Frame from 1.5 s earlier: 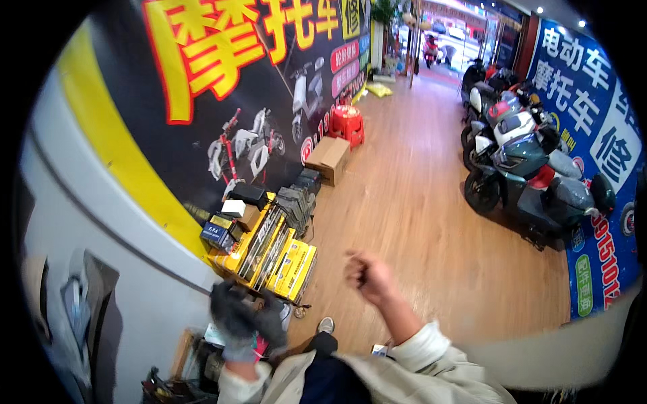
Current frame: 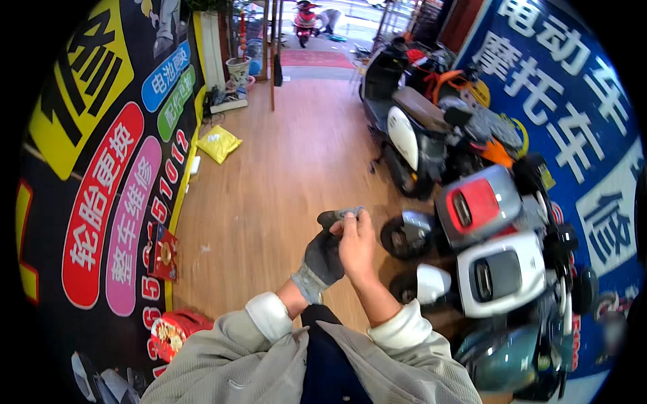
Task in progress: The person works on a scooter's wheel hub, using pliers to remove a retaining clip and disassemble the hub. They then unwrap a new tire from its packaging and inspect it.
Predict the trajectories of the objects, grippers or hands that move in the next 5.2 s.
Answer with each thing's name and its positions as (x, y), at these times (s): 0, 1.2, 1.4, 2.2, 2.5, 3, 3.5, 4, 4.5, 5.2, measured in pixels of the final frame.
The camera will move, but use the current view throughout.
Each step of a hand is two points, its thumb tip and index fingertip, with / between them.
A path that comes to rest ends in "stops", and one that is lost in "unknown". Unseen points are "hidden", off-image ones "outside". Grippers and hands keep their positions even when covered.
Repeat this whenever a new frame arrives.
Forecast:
left hand: (337, 234)/(350, 227) (318, 37)/(322, 43) (319, 33)/(322, 38) (340, 24)/(339, 26) (343, 22)/(341, 23) (346, 19)/(346, 20) (337, 18)/(337, 19) (341, 21)/(341, 23) (331, 20)/(331, 21) (328, 27)/(327, 28)
right hand: (352, 216)/(347, 222) (326, 41)/(325, 41) (326, 38)/(322, 36) (338, 26)/(337, 28) (340, 23)/(339, 23) (343, 17)/(342, 19) (338, 24)/(336, 23) (339, 23)/(339, 24) (328, 25)/(327, 25) (321, 32)/(321, 32)

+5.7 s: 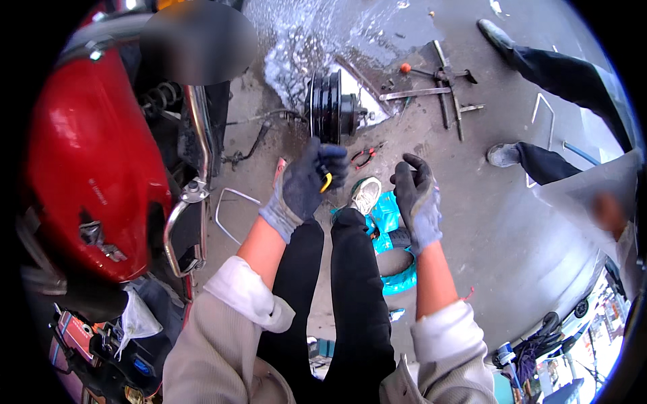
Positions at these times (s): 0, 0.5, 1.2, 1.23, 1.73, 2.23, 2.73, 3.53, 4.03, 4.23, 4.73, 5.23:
black scooter wheel hub: (332, 111) (332, 111) (346, 106) (344, 107) (340, 123) (340, 141) (336, 149) (337, 150) (338, 150) (338, 150) (338, 143) (331, 148)
gold angled valve stem: (327, 182) hidden hidden hidden (413, 159) (377, 134) (353, 167) (343, 167) (341, 166) (338, 158) (331, 141) (324, 150)
left hand: (316, 143)/(346, 154) (342, 174)/(347, 163) (351, 91)/(335, 81) (350, 92)/(335, 82) (351, 134)/(316, 114) (342, 164)/(320, 137) (344, 177)/(318, 145) (345, 182)/(316, 148) (344, 181)/(316, 149) (344, 180)/(315, 149) (336, 171)/(310, 151) (322, 172)/(312, 154)
right hand: (402, 171)/(410, 163) (347, 192)/(349, 187) (427, 131)/(429, 133) (428, 131)/(430, 134) (416, 149)/(411, 153) (382, 139)/(378, 141) (360, 164)/(357, 168) (351, 165)/(345, 176) (347, 170)/(346, 177) (341, 170)/(343, 158) (338, 162)/(338, 148) (332, 163)/(332, 157)

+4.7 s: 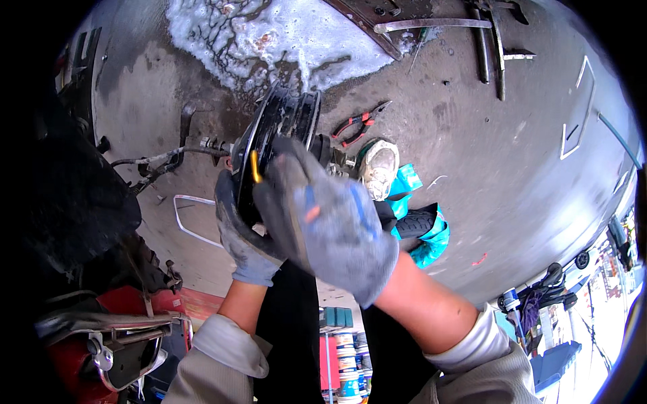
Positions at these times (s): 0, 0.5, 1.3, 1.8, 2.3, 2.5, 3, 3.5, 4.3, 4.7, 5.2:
black scooter wheel hub: (283, 141) (276, 146) (264, 162) (287, 152) (280, 124) (266, 114) (273, 92) (275, 91) (273, 93) (271, 95) (261, 100)
gold angled valve stem: (255, 168) (243, 198) (267, 109) (257, 203) (322, 102) (317, 104) (322, 95) (327, 91) (342, 87) (338, 96) (323, 101)
left hand: (288, 211)/(234, 172) (268, 198)/(242, 169) (295, 219)/(231, 176) (294, 207)/(234, 176) (290, 166)/(228, 132) (289, 172)/(230, 141) (259, 132)/(248, 136) (254, 84)/(227, 74) (255, 147)/(226, 102) (255, 157)/(230, 115) (257, 160)/(229, 116)
right hand: (282, 212)/(273, 181) (267, 228)/(265, 204) (291, 146)/(296, 126) (289, 225)/(290, 198) (327, 105)/(303, 111) (335, 105)/(306, 116) (332, 102)/(310, 114) (322, 115)/(319, 100) (335, 111)/(323, 99) (317, 127)/(314, 113) (317, 126)/(313, 113)

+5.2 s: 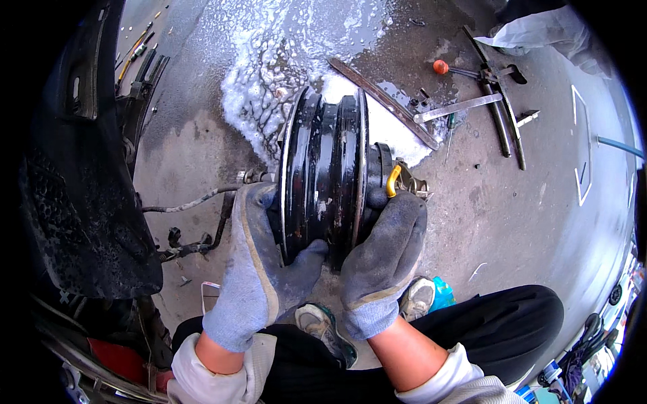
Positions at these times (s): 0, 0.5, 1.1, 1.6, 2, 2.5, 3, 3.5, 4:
black scooter wheel hub: (329, 177) (330, 175) (338, 172) (342, 176) (339, 171) (331, 167) (273, 170) (270, 173) (286, 172)
gold angled valve stem: (392, 182) (396, 183) (402, 180) (407, 170) (401, 156) (402, 148) (228, 243) (260, 235) (341, 187)
left hand: (317, 246)/(292, 190) (325, 228)/(303, 191) (316, 235)/(279, 178) (318, 228)/(290, 174) (329, 216)/(293, 158) (324, 212)/(297, 159) (205, 197)/(200, 171) (203, 209)/(192, 177) (259, 212)/(238, 191)
right hand: (390, 208)/(379, 198) (369, 220)/(397, 192) (383, 216)/(399, 193) (378, 206)/(406, 184) (372, 181)/(384, 177) (371, 187)/(394, 156) (232, 270)/(241, 250) (257, 266)/(268, 247) (335, 216)/(323, 217)

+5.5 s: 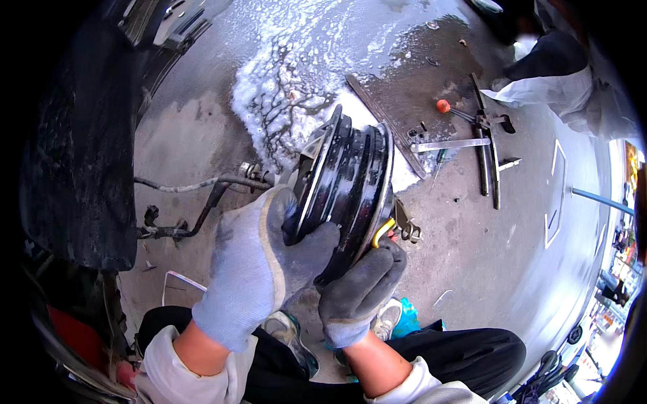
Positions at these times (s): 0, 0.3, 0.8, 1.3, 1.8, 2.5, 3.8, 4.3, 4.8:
black scooter wheel hub: (346, 190) (349, 194) (347, 207) (348, 213) (350, 210) (349, 209) (347, 203) (359, 197) (350, 203)
gold angled valve stem: (382, 232) (380, 231) (395, 276) (363, 323) (348, 308) (348, 311) (340, 258) (336, 269) (331, 282)
left hand: (330, 231)/(316, 209) (327, 200)/(315, 210) (315, 200)/(309, 183) (311, 191)/(301, 161) (313, 206)/(317, 167) (315, 190)/(311, 166) (331, 186)/(323, 168) stops
right hand: (377, 256)/(367, 243) (369, 258)/(365, 245) (409, 300)/(408, 289) (385, 330)/(375, 313) (375, 341)/(363, 321) (375, 341)/(362, 312) (364, 257)/(357, 223) (351, 318)/(343, 299) (337, 345)/(323, 314)

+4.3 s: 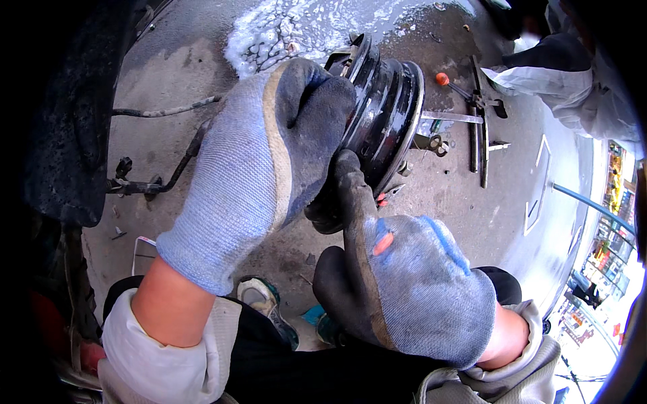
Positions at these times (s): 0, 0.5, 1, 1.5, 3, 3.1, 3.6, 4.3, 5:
black scooter wheel hub: (374, 131) (365, 135) (369, 130) (360, 133) (377, 127) (369, 127) (362, 120) (323, 96) (315, 88)
gold angled valve stem: (348, 209) (344, 223) (340, 238) (373, 134) (392, 166) (379, 167) (361, 151) (294, 84) (294, 82)
red and black pliers: (384, 198) (384, 198) (384, 198) (384, 198) (384, 198) (369, 207) (471, 149) (392, 147) (358, 109)
left hand: (342, 113)/(331, 104) (346, 106)/(333, 100) (351, 107)/(339, 111) (351, 110)/(341, 110) (362, 197)/(329, 99) (355, 198)/(333, 110) (330, 173)/(336, 101) (279, 105)/(272, 48) (274, 101)/(267, 49)
right hand: (357, 275)/(347, 252) (337, 310)/(320, 273) (394, 236)/(384, 172) (412, 152)/(401, 125) (429, 167)/(439, 175) (373, 191)/(387, 203) (460, 147)/(447, 149) (381, 198)/(387, 162) (358, 164)/(359, 134)

